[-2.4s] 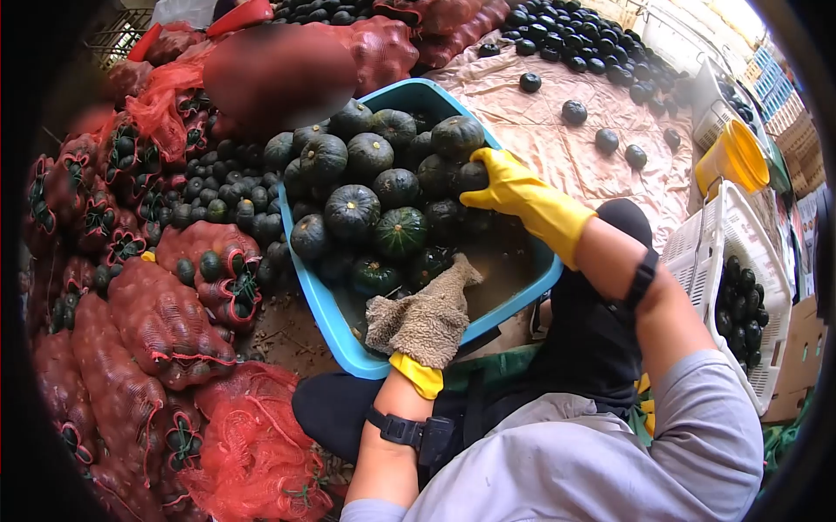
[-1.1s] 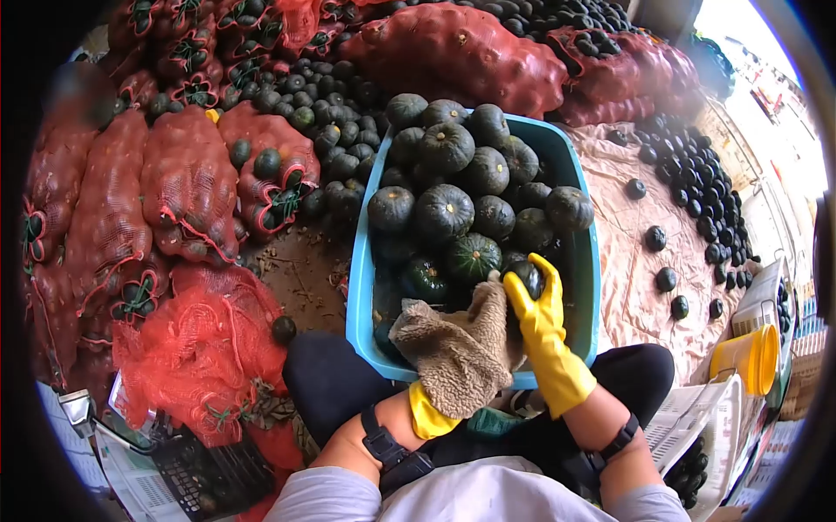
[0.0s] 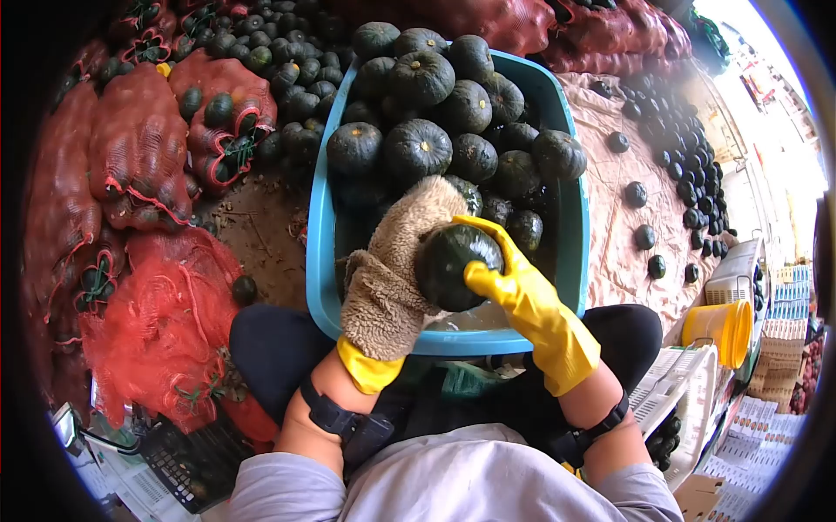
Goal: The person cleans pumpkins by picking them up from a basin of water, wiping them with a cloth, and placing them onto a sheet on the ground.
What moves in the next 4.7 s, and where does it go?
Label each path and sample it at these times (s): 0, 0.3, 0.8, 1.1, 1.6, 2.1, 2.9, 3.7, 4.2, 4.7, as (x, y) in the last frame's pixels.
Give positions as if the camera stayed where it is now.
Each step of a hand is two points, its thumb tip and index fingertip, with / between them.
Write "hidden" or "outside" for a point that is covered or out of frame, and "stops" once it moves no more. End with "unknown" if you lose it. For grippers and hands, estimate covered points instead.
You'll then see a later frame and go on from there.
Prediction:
beige cloth: (396, 274) (389, 284) (384, 292) (394, 293) (404, 291) (419, 295) (452, 306) (435, 287) (423, 290) (420, 289)
dark green pumpkin: (457, 266) (455, 268) (451, 267) (465, 291) (474, 286) (743, 128) hidden hidden hidden hidden
dark green pumpkin: (524, 230) (524, 230) (524, 230) (524, 230) (524, 230) (524, 230) (494, 257) (467, 278) (465, 253) (468, 270)
left hand: (464, 277)/(463, 216) (457, 280)/(452, 209) (452, 289)/(435, 225) (447, 292)/(450, 229) (452, 297)/(453, 241) (482, 285)/(485, 260) (502, 310)/(519, 262) (485, 305)/(495, 255) (477, 297)/(478, 235) (476, 289)/(488, 231)
right hand: (462, 269)/(462, 219) (450, 293)/(461, 224) (470, 262)/(463, 241) (458, 326)/(461, 248) (464, 314)/(475, 268) (535, 240)/(547, 212) (472, 254)/(499, 227) (455, 297)/(471, 247) (467, 252)/(484, 230) (455, 297)/(472, 241)

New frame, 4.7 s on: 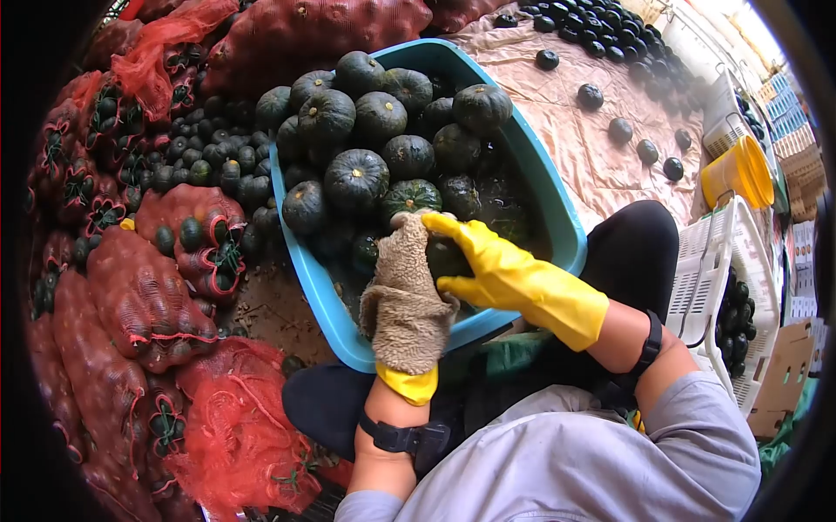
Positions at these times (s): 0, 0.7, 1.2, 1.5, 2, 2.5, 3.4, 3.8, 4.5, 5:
beige cloth: (406, 298) (406, 305) (406, 303) (409, 298) (412, 302) (402, 302) (420, 291) (409, 305) (416, 287) (423, 295)
dark green pumpkin: (444, 258) (459, 275) (478, 243) (488, 225) (781, 299) hidden hidden hidden hidden hidden
small dark green pumpkin: hidden hidden hidden hidden hidden (482, 277) (442, 246) (420, 241) (796, 226) hidden
left hand: (458, 271)/(435, 218) (449, 257)/(429, 231) (429, 248)/(425, 241) (450, 259)/(433, 240) (447, 272)/(438, 244) (419, 242)/(425, 235) (426, 207)/(444, 196) (464, 253)/(412, 222) (444, 247)/(438, 238) (487, 241)/(472, 229)
right hand: (445, 288)/(435, 231) (456, 287)/(443, 247) (479, 275)/(471, 246) (478, 232)/(471, 204) (703, 179)/(704, 147) (482, 289)/(450, 271) (442, 233)/(424, 225) (430, 221)/(421, 200) (740, 203)/(730, 158) (492, 229)/(491, 206)

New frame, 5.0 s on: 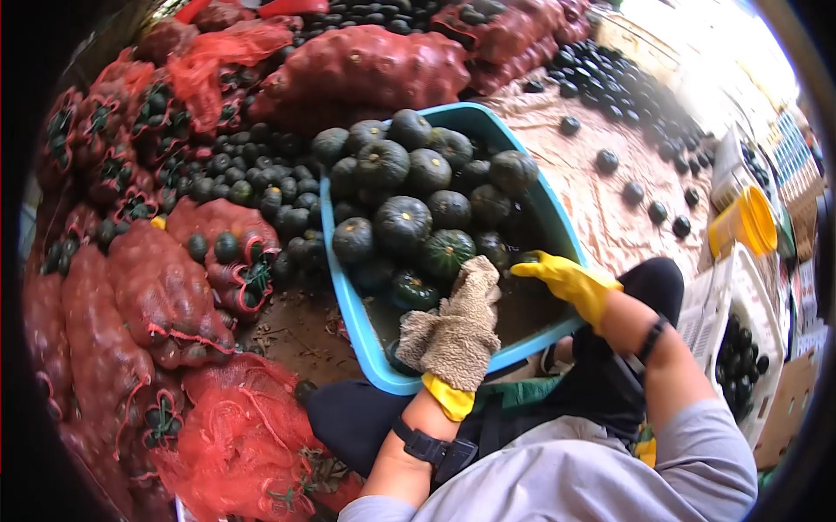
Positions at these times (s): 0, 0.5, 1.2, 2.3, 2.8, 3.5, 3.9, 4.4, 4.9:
beige cloth: (455, 326) (440, 326) (441, 335) (419, 324) (435, 328) (428, 332) (452, 336) (456, 316) (461, 336)
dark green pumpkin: hidden (481, 313) (475, 280) (468, 302) (459, 273) (583, 166) hidden hidden hidden
dark green pumpkin: hidden hidden hidden hidden hidden hidden hidden (492, 309) (492, 255)
left hand: (513, 282)/(501, 273) (483, 264)/(511, 261) (491, 291)/(475, 261) (470, 300)/(453, 260) (484, 301)/(454, 266) (487, 322)/(456, 274) (483, 317)/(463, 275) (498, 285)/(484, 248) (470, 283)/(482, 259)
right hand: (515, 277)/(515, 258) (466, 330)/(469, 290) (490, 252)/(489, 229) (464, 306)/(460, 271) (461, 274)/(480, 236) (603, 171)/(576, 161) (525, 325)/(527, 308) (482, 317)/(484, 267) (472, 278)/(492, 236)

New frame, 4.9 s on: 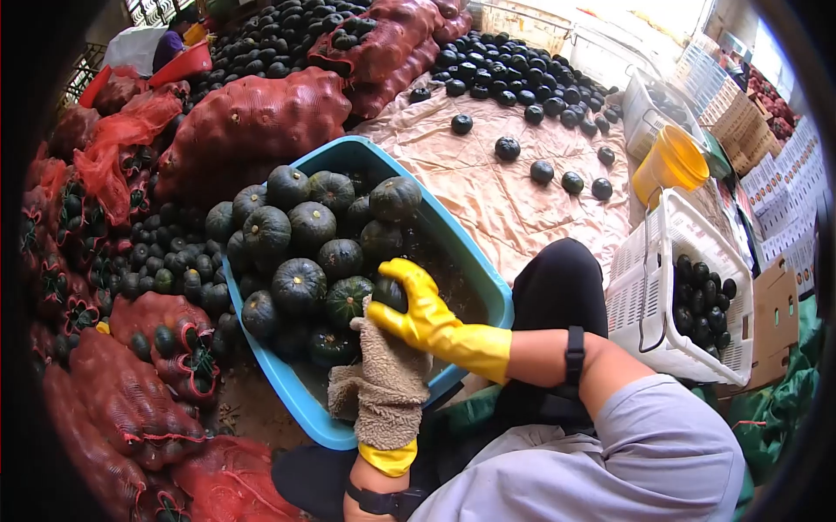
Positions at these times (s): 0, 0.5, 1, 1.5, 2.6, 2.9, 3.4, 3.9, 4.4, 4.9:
beige cloth: (384, 381) (354, 370) (339, 384) (343, 391) (355, 389) (345, 388) (366, 367) (364, 384) (375, 389) (379, 369)
dark green pumpkin: (388, 296) (377, 331) (370, 347) (370, 347) (387, 347) (399, 347) hidden hidden hidden hidden
dark green pumpkin: hidden hidden hidden hidden hidden hidden hidden hidden (384, 336) (380, 296)
left hand: (378, 327)/(382, 301) (402, 328)/(370, 302) (393, 342)/(349, 311) (382, 349)/(353, 315) (389, 363)/(375, 342) (364, 334)/(361, 322) (399, 331)/(390, 311) (371, 362)/(366, 333) (405, 338)/(392, 312) (410, 320)/(378, 291)
right hand: (371, 327)/(379, 280) (366, 335)/(357, 301) (372, 357)/(353, 310) (369, 354)/(363, 316) (378, 339)/(378, 314) (411, 299)/(376, 325) (402, 288)/(394, 283) (445, 336)/(446, 309) (388, 347)/(372, 315) (361, 331)/(362, 288)

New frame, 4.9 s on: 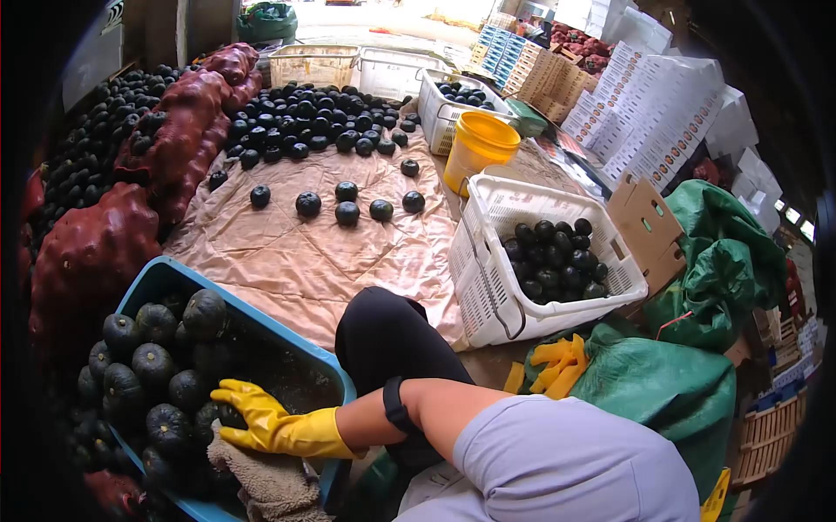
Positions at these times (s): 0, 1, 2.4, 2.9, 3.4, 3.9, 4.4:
beige cloth: (268, 480) (261, 508) (257, 496) (247, 508) (253, 512) (252, 503) (256, 499)
dark green pumpkin: (230, 416) (230, 463) (236, 432) (249, 467) (238, 466) (229, 450) (231, 442)
left hand: (266, 427)/(226, 413) (256, 456)/(216, 449) (256, 464)/(221, 448) (260, 454)/(222, 434) (252, 455)/(218, 442) (224, 451)/(215, 436) (245, 461)/(236, 451)
right hand: (233, 454)/(212, 415) (231, 465)/(223, 436) (227, 418)/(214, 403) (245, 472)/(219, 437) (236, 467)/(223, 436) (235, 463)/(213, 418) (238, 453)/(217, 409)

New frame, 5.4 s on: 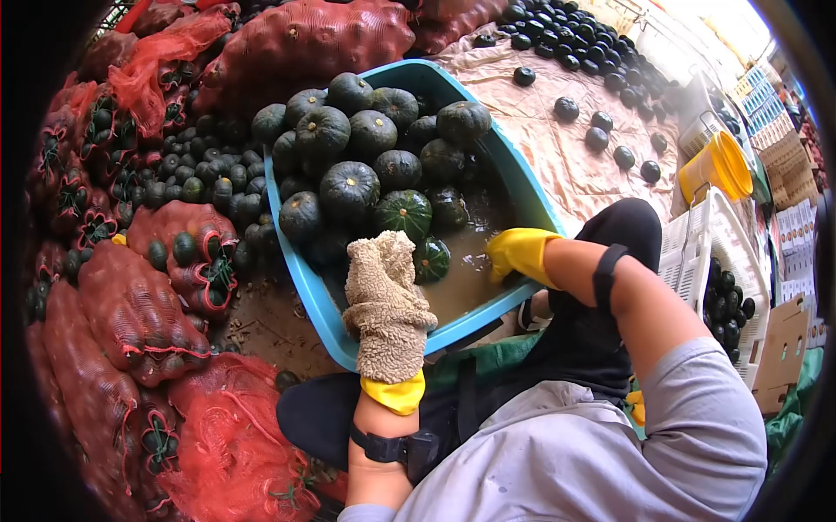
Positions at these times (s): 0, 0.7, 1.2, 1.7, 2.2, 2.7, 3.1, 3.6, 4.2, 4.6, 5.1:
beige cloth: (387, 304) (401, 297) (407, 303) (383, 296) (385, 299) (398, 298) (418, 302) (415, 298) (427, 286) (411, 307) (416, 299)
dark green pumpkin: hidden (428, 235) (421, 242) (452, 269) hidden hidden hidden hidden hidden hidden hidden
dark green pumpkin: hidden hidden hidden hidden hidden (468, 212) (429, 206) (463, 269) (450, 265) (437, 261) (445, 217)
left hand: (363, 247)/(390, 236) (428, 227)/(411, 210) (463, 257)/(451, 221) (368, 242)/(379, 243) (357, 239)/(380, 227) (387, 234)/(409, 231) (489, 249)/(478, 226) (481, 259)/(463, 246) (466, 262)/(463, 252) (462, 253)/(457, 218) (431, 240)/(438, 212)
right hand: (498, 279)/(491, 264) (468, 186)/(434, 200) (466, 192)/(453, 177) (455, 281)/(445, 244) (492, 158)/(478, 156) (471, 187)/(450, 198) (416, 221)/(428, 174) (451, 283)/(454, 237) (472, 267)/(467, 236) (428, 276)/(436, 207) (426, 243)/(434, 200)

